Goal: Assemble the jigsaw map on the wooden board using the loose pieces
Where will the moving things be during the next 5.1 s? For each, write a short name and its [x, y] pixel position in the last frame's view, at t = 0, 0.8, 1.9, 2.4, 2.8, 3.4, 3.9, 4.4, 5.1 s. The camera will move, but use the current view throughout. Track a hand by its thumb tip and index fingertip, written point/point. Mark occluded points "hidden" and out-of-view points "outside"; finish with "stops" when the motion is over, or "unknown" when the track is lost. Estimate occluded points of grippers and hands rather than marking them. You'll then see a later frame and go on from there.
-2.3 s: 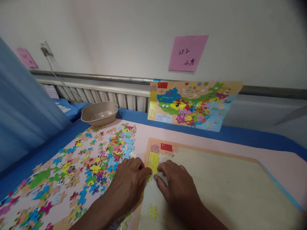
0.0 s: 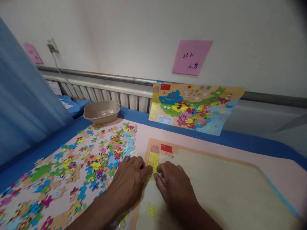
left hand: [144, 173]/[149, 175] [144, 173]/[148, 175] [145, 172]/[148, 175] [145, 172]/[148, 175] [145, 172]/[148, 175] [145, 172]/[148, 175] [145, 173]/[147, 177] [145, 173]/[146, 177] [144, 176]/[143, 184]
right hand: [158, 173]/[159, 175] [158, 172]/[158, 175] [157, 172]/[158, 175] [157, 174]/[159, 175] [158, 172]/[159, 176] [159, 171]/[160, 177] [159, 172]/[159, 176] [158, 174]/[158, 175] [166, 165]/[156, 163]

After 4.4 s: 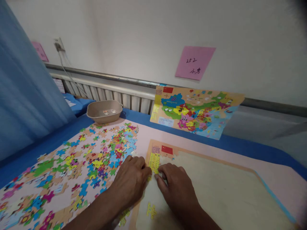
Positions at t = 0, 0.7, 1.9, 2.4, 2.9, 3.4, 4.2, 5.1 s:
left hand: [146, 173]/[147, 177] [145, 175]/[144, 184] [150, 177]/[152, 182] [144, 166]/[143, 174] [149, 171]/[148, 178] [147, 171]/[148, 177] [148, 171]/[148, 178] [144, 168]/[144, 174]
right hand: [159, 175]/[159, 176] [167, 166]/[157, 163] [163, 167]/[159, 168] [161, 168]/[159, 170] [159, 172]/[158, 170] [156, 176]/[157, 171] [161, 179]/[160, 173] [164, 181]/[161, 175]

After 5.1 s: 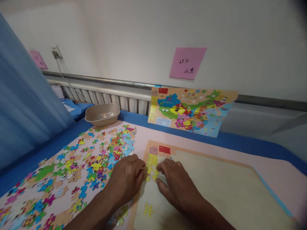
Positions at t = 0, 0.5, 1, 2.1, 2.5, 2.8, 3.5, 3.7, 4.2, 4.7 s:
yellow jigsaw piece: [156, 174] [156, 173] [156, 173] [158, 177] [161, 179] [161, 182] [162, 185] stops
yellow jigsaw piece: hidden hidden hidden hidden [116, 225] [116, 225] [121, 218] [123, 216] [155, 171] [155, 169]
left hand: [141, 168]/[141, 174] [142, 174]/[142, 180] [141, 173]/[142, 179] [139, 170]/[140, 177] [99, 131]/[103, 130] [91, 146]/[92, 148] [112, 219]/[116, 220] [112, 220]/[118, 217] [148, 173]/[152, 171] [149, 172]/[152, 169]
right hand: [161, 180]/[158, 174] [161, 177]/[158, 173] [162, 178]/[158, 172] [161, 181]/[159, 174] [163, 183]/[161, 178] [164, 185]/[164, 182] [164, 177]/[167, 180] [163, 176]/[164, 177] [165, 172]/[164, 174] [164, 172]/[162, 172]

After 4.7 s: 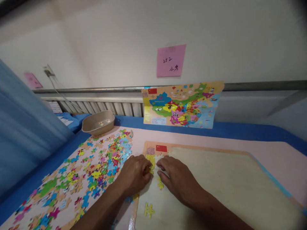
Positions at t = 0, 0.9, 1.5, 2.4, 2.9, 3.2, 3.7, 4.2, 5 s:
left hand: [147, 173]/[150, 169] [146, 172]/[148, 172] [142, 175]/[142, 182] [147, 179]/[149, 185] [145, 177]/[144, 184] [142, 174]/[143, 181] [137, 172]/[138, 179] [147, 173]/[147, 175] [149, 170]/[149, 175]

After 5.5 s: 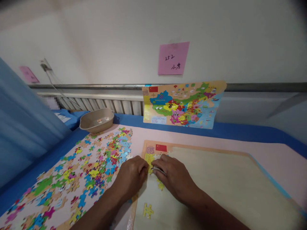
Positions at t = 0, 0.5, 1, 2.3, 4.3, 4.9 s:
yellow jigsaw piece: [150, 168] [149, 168] [150, 168] [126, 189] [148, 177] [150, 174]
left hand: [142, 168]/[147, 171] [142, 166]/[146, 172] [143, 167]/[147, 169] [46, 180]/[51, 184] [93, 215]/[86, 229] [145, 173]/[140, 175]

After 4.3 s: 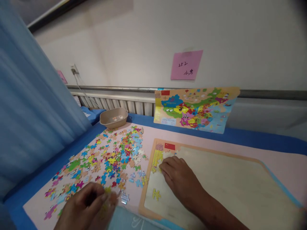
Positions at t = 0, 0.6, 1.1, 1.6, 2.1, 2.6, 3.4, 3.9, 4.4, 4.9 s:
left hand: [117, 186]/[111, 196] [156, 164]/[151, 165] [140, 154]/[140, 154] [98, 142]/[99, 145] [127, 156]/[129, 157] [132, 165]/[135, 167] [133, 168]/[137, 168] stops
right hand: [165, 168]/[161, 172] [161, 169]/[159, 162] [162, 166]/[161, 162] [161, 161]/[163, 159] [165, 164]/[162, 161] stops

